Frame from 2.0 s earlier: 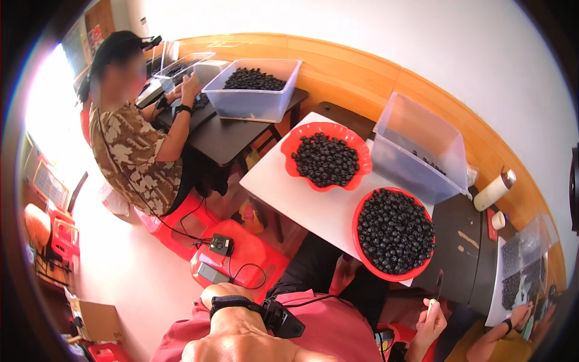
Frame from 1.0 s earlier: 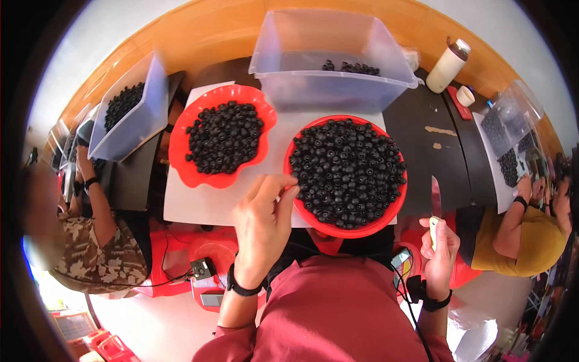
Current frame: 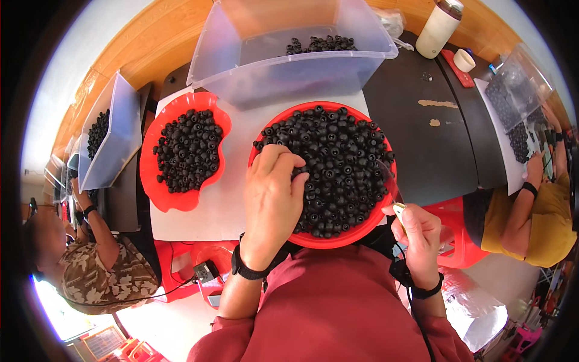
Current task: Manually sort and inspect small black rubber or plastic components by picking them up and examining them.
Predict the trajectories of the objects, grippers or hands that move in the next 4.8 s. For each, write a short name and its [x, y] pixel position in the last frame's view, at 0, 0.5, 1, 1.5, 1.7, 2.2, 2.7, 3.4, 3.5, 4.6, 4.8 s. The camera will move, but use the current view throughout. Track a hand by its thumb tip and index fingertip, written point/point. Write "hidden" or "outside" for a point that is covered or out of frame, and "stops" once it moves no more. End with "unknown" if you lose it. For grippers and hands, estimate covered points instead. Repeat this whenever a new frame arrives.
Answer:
small knife with pale green handle: [397, 206] [345, 222] [326, 230] [326, 228] [328, 225] [334, 220] [330, 228] [338, 204] [335, 212] [333, 223] [327, 230]
small black rubber cap: [298, 172] [289, 200] [285, 202] [284, 203] [285, 202] [291, 207] [291, 203] [298, 212] [293, 210] [294, 208] [295, 205]
left hand: [300, 177]/[298, 164] [279, 200]/[292, 188] [271, 208]/[283, 194] [270, 207]/[282, 196] [274, 208]/[284, 193] [282, 206]/[287, 196] [281, 210]/[282, 200] [289, 213]/[291, 210] [285, 210]/[287, 207] stops
right hand: [409, 206]/[385, 210] [343, 235]/[350, 217] [324, 245]/[335, 218] [323, 241]/[335, 215] [325, 239]/[336, 213] [330, 233]/[342, 212] [327, 241]/[339, 215] [334, 215]/[344, 199] [331, 224]/[343, 206] [334, 229]/[338, 227] [329, 235]/[335, 236]

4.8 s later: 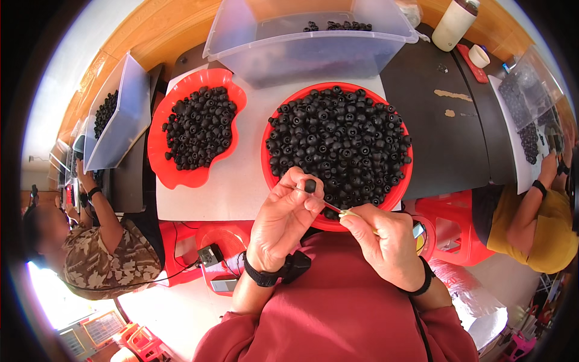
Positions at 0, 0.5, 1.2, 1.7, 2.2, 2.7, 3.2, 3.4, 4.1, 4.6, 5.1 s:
small knife with pale green handle: [341, 213] [348, 207] [345, 210] [349, 212] [384, 189] [445, 147] [439, 140] [438, 142] [436, 144] [429, 177] [360, 205]
small black rubber cap: [309, 186] [310, 187] [309, 182] [312, 182] [267, 168] hidden hidden hidden hidden hidden hidden
small black rubber cap: hidden hidden hidden hidden hidden hidden hidden hidden hidden [321, 182] [308, 191]
left hand: [300, 187]/[301, 185] [300, 185]/[300, 185] [299, 180]/[300, 179] [304, 181]/[305, 179] [257, 169]/[259, 166] [226, 157]/[212, 149] [328, 195]/[317, 177] [326, 197]/[319, 181] [324, 197]/[325, 186] [317, 191]/[315, 176] [297, 193]/[305, 177]
right hand: [344, 218]/[349, 220] [347, 215]/[353, 214] [342, 219]/[354, 212] [350, 219]/[360, 211] [395, 192]/[387, 193] [449, 146]/[435, 147] [444, 139]/[430, 141] [442, 141]/[432, 140] [442, 145]/[430, 146] [433, 180]/[418, 184] [360, 215]/[368, 203]

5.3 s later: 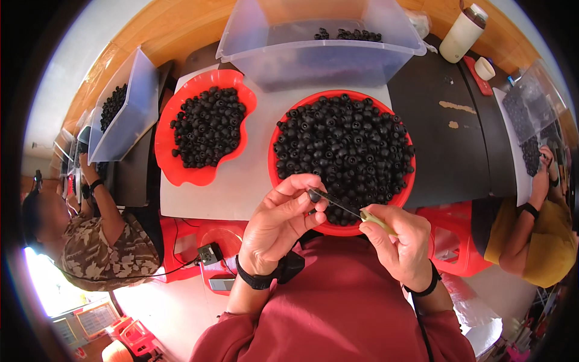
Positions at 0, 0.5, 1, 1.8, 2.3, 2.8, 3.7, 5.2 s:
small knife with pale green handle: [361, 215] [350, 222] [348, 227] [368, 192] [334, 208] [343, 213] [358, 216] [356, 225]
small black rubber cap: [314, 195] [313, 200] [315, 199] [313, 211] [330, 213] [332, 215] [316, 208] [317, 201]
left hand: [301, 195]/[312, 181] [303, 203]/[310, 187] [303, 203]/[311, 185] [307, 211]/[310, 195] [323, 209]/[331, 188] [320, 209]/[333, 200] [305, 204]/[312, 195] [307, 205]/[310, 194]
right hand: [358, 227]/[368, 214] [344, 234]/[360, 215] [342, 240]/[360, 217] [363, 206]/[377, 192] [332, 221]/[332, 200] [335, 222]/[333, 197] [352, 231]/[363, 199] [353, 237]/[360, 207]

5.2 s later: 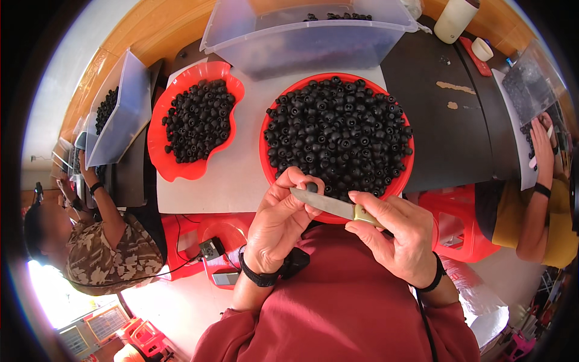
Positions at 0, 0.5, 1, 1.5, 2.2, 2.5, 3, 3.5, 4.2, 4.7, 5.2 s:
small knife with pale green handle: [354, 213] [355, 211] [348, 201] [357, 191] [357, 202] [346, 218] [353, 214] [371, 205] [382, 204] [381, 202] [365, 204]
small black rubber cap: [311, 188] [310, 187] [308, 181] [311, 188] [306, 188] [306, 185] [306, 185] [291, 175] hidden hidden hidden
small black rubber cap: hidden hidden hidden hidden hidden hidden hidden hidden hidden [314, 155] [314, 180]
left hand: [301, 193]/[304, 181] [299, 192]/[300, 182] [299, 186]/[299, 177] [301, 184]/[302, 184] [296, 186]/[299, 177] [297, 185]/[300, 175] [298, 187]/[299, 178] [276, 172]/[276, 171] [309, 161]/[306, 152] [310, 161]/[307, 156] [304, 178]/[314, 163]
right hand: [352, 225]/[358, 194] [352, 225]/[359, 193] [342, 216]/[349, 184] [352, 204]/[360, 177] [349, 214]/[361, 183] [343, 228]/[351, 199] [350, 227]/[356, 201] [368, 216]/[373, 197] [382, 212]/[384, 197] [380, 212]/[383, 196] [364, 214]/[370, 195]

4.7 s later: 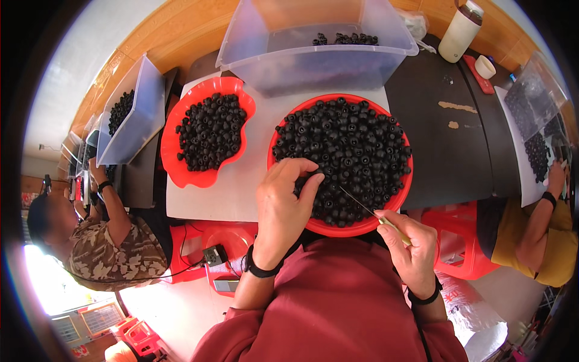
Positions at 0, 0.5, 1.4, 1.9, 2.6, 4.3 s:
small knife with pale green handle: [379, 218] [364, 219] [356, 220] [373, 202] [358, 224] [363, 211]
small black rubber cap: [318, 172] [317, 195] [313, 195] [323, 203] stops
left hand: [314, 178]/[311, 172] [307, 193]/[318, 179] [304, 198]/[309, 189] [313, 203]/[312, 200] [309, 202]/[306, 194] [311, 202]/[306, 197]
right hand: [378, 227]/[382, 212] [363, 229]/[369, 211] [350, 231]/[361, 206] [364, 214]/[375, 192] [352, 236]/[362, 209] [356, 225]/[368, 202]

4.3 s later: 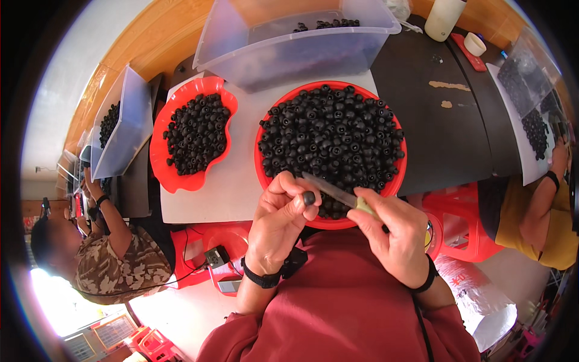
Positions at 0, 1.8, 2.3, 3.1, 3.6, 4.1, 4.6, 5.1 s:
small knife with pale green handle: [356, 203] [389, 197] [380, 199] [349, 211] [345, 215] [350, 217] [365, 210] [352, 221]
small black rubber cap: hidden hidden hidden [299, 186] [303, 189] [306, 193] [310, 199] [305, 195]
left hand: [300, 197]/[295, 193] [310, 198]/[306, 183] [319, 201]/[316, 185] [286, 180]/[303, 172] [294, 192]/[302, 178] [297, 196]/[297, 189] [302, 200]/[302, 197] [298, 199]/[297, 193]
right hand: [350, 217]/[361, 193] [388, 207]/[391, 197] [378, 207]/[383, 196] [348, 222]/[355, 205] [342, 227]/[351, 209] [344, 230]/[356, 205] [357, 223]/[371, 199] [347, 234]/[359, 206]

